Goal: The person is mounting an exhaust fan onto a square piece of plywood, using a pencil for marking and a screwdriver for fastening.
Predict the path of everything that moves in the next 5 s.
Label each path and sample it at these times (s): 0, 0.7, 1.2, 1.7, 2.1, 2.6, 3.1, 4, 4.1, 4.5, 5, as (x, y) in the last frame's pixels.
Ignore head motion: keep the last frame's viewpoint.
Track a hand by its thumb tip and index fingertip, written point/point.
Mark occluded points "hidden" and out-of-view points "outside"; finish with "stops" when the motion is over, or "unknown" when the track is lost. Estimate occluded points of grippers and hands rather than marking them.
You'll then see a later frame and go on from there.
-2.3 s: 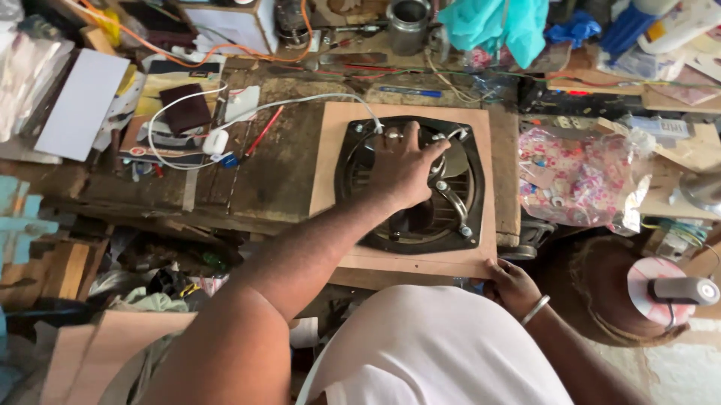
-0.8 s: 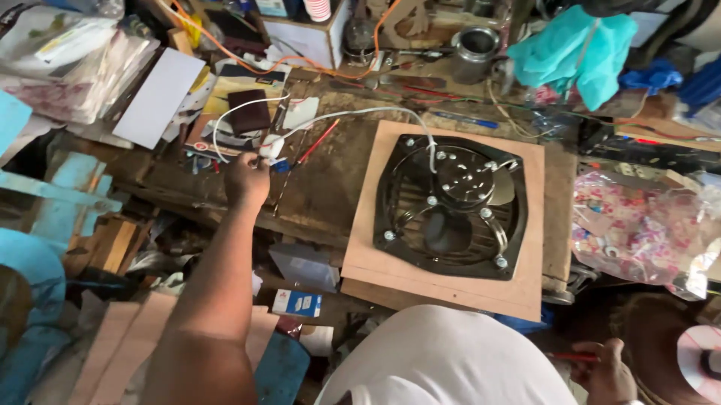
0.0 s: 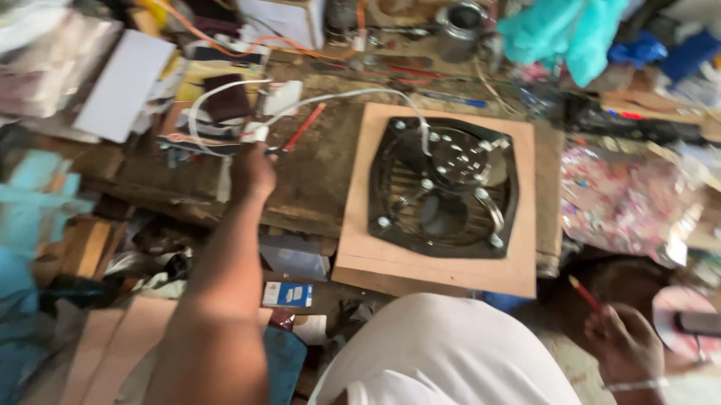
blue pencil sharpener: hidden (477, 260) (481, 273) (487, 273) (492, 274) hidden hidden hidden (298, 172) stops
red pencil: (588, 298) (534, 290) (511, 286) (517, 286) (512, 287) (512, 296) (518, 300) (545, 248) (550, 234) (518, 211) (517, 203)
left hand: (272, 153)/(267, 150) (479, 274)/(484, 251) (492, 285)/(488, 276) (502, 279)/(495, 275) (505, 291)/(495, 279) (495, 298)/(500, 281) (466, 273)/(480, 260) (342, 176)/(333, 162) (363, 174)/(352, 159) (375, 176)/(360, 163) (376, 177)/(360, 164)
right hand: (607, 312)/(603, 316) (544, 302)/(549, 288) (525, 297)/(525, 281) (522, 294)/(526, 284) (519, 300)/(519, 296) (522, 299)/(520, 311) (526, 297)/(528, 323) (544, 259)/(533, 244) (544, 239)/(534, 231) (501, 209)/(517, 203) (498, 208)/(512, 198)

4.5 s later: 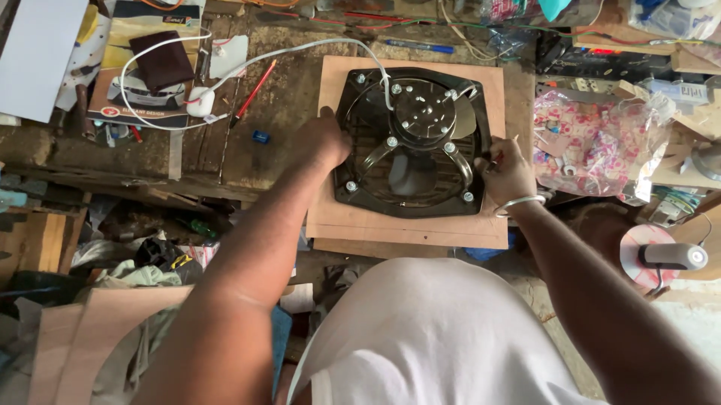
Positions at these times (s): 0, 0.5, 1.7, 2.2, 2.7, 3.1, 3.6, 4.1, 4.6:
red pencil: (498, 161) (497, 152) (496, 154) (496, 157) (496, 157) (496, 158) (516, 164) (510, 164) (488, 155)
left hand: (345, 135)/(327, 121) (346, 136)/(328, 123) (341, 139)/(327, 124) (342, 139)/(326, 125) (342, 132)/(326, 126) (344, 137)/(326, 127) (344, 139)/(323, 132) (313, 140)/(310, 135) (339, 142)/(319, 137)
right hand: (481, 159)/(497, 152) (478, 159)/(492, 147) (480, 164)/(492, 154) (480, 165)/(493, 154) (478, 163)/(491, 155) (476, 167)/(489, 159) (507, 160)/(510, 153) (498, 157)/(505, 152) (471, 158)/(485, 147)

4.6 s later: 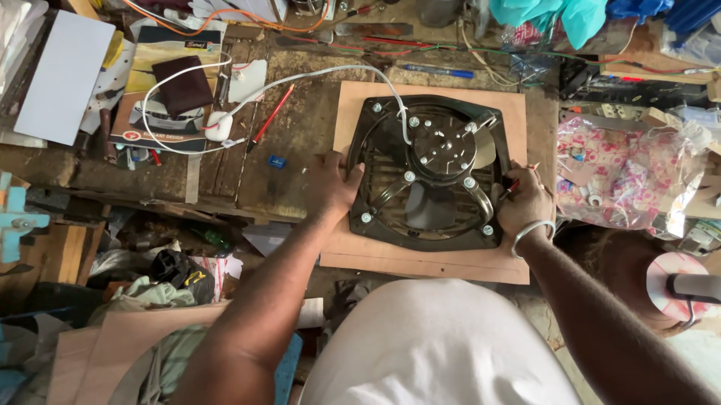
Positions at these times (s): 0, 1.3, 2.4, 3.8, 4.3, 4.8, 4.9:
red pencil: (516, 183) (538, 232) (528, 229) (544, 230) (531, 113) (506, 114) (522, 94)
left hand: (362, 167)/(341, 161) (507, 143)/(480, 102) (498, 141)/(470, 114) (501, 144)/(473, 123) (499, 145)/(471, 120) stops
right hand: (498, 186)/(512, 176) (531, 234)/(532, 231) (510, 238)/(507, 235) (528, 241)/(521, 240) (533, 109)/(531, 108) (510, 92)/(518, 105) (508, 102)/(513, 114)

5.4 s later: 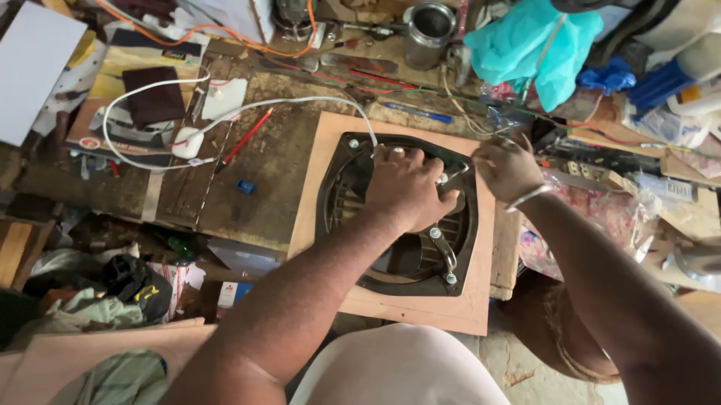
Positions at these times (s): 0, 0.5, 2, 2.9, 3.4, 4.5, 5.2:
black exhaust fan: (397, 214) (395, 210) (378, 199) (373, 197) (375, 198) (393, 209) (392, 214)
red pencil: (487, 151) (482, 153) (341, 120) (343, 124) (341, 123) (363, 275) hidden
left hand: (454, 195)/(432, 165) (453, 194)/(430, 167) (437, 182)/(421, 157) (436, 180)/(420, 156) (437, 181)/(421, 158) (459, 194)/(437, 164) (459, 199)/(435, 170)
right hand: (476, 156)/(478, 156) (482, 152)/(483, 156) (342, 115)/(343, 115) (351, 129)/(344, 127) (347, 125)/(342, 124) (356, 281)/(357, 271) (324, 272)/(322, 262)

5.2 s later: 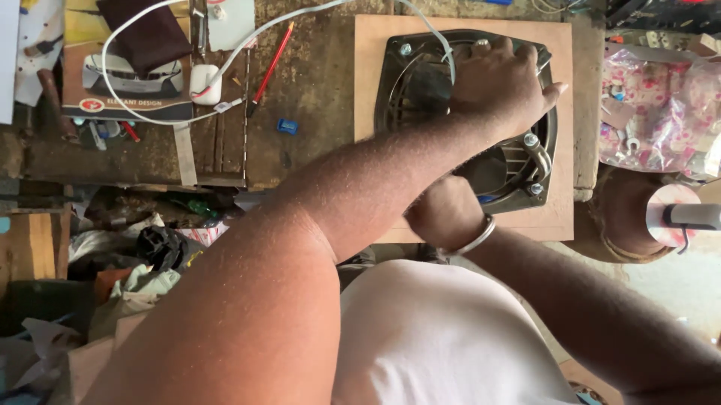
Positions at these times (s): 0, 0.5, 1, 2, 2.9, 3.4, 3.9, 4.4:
black exhaust fan: (466, 121) (463, 123) (463, 120) (475, 122) (486, 123) (490, 125) (493, 116) (498, 113)
square plywood board: (464, 127) (464, 127) (464, 127) (464, 127) (464, 127) (464, 127) (464, 127) (446, 107)
red pencil: hidden hidden hidden (577, 38) (549, 42) (551, 45) hidden hidden
left hand: (560, 90)/(522, 58) (557, 88)/(517, 58) (558, 89)/(519, 57) (564, 83)/(520, 54) (562, 87)/(518, 51) (568, 85)/(524, 50) (556, 137)/(567, 43) (503, 131)/(570, 54)
right hand: (402, 197)/(398, 186) (403, 200)/(398, 190) (399, 198)/(390, 184) (594, 26)/(587, 31) (550, 23)/(556, 29) (555, 31)/(556, 39) (640, 140)/(634, 142) (556, 190)/(538, 189)

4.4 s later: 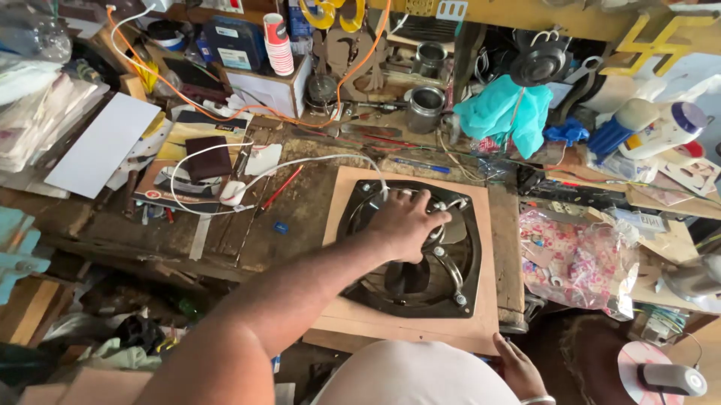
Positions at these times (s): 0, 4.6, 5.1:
black exhaust fan: (408, 249) (337, 214) (337, 214)
plywood panel with round hole: (113, 388) outside outside
left hand: (413, 261)/(446, 216) outside/(171, 398) outside

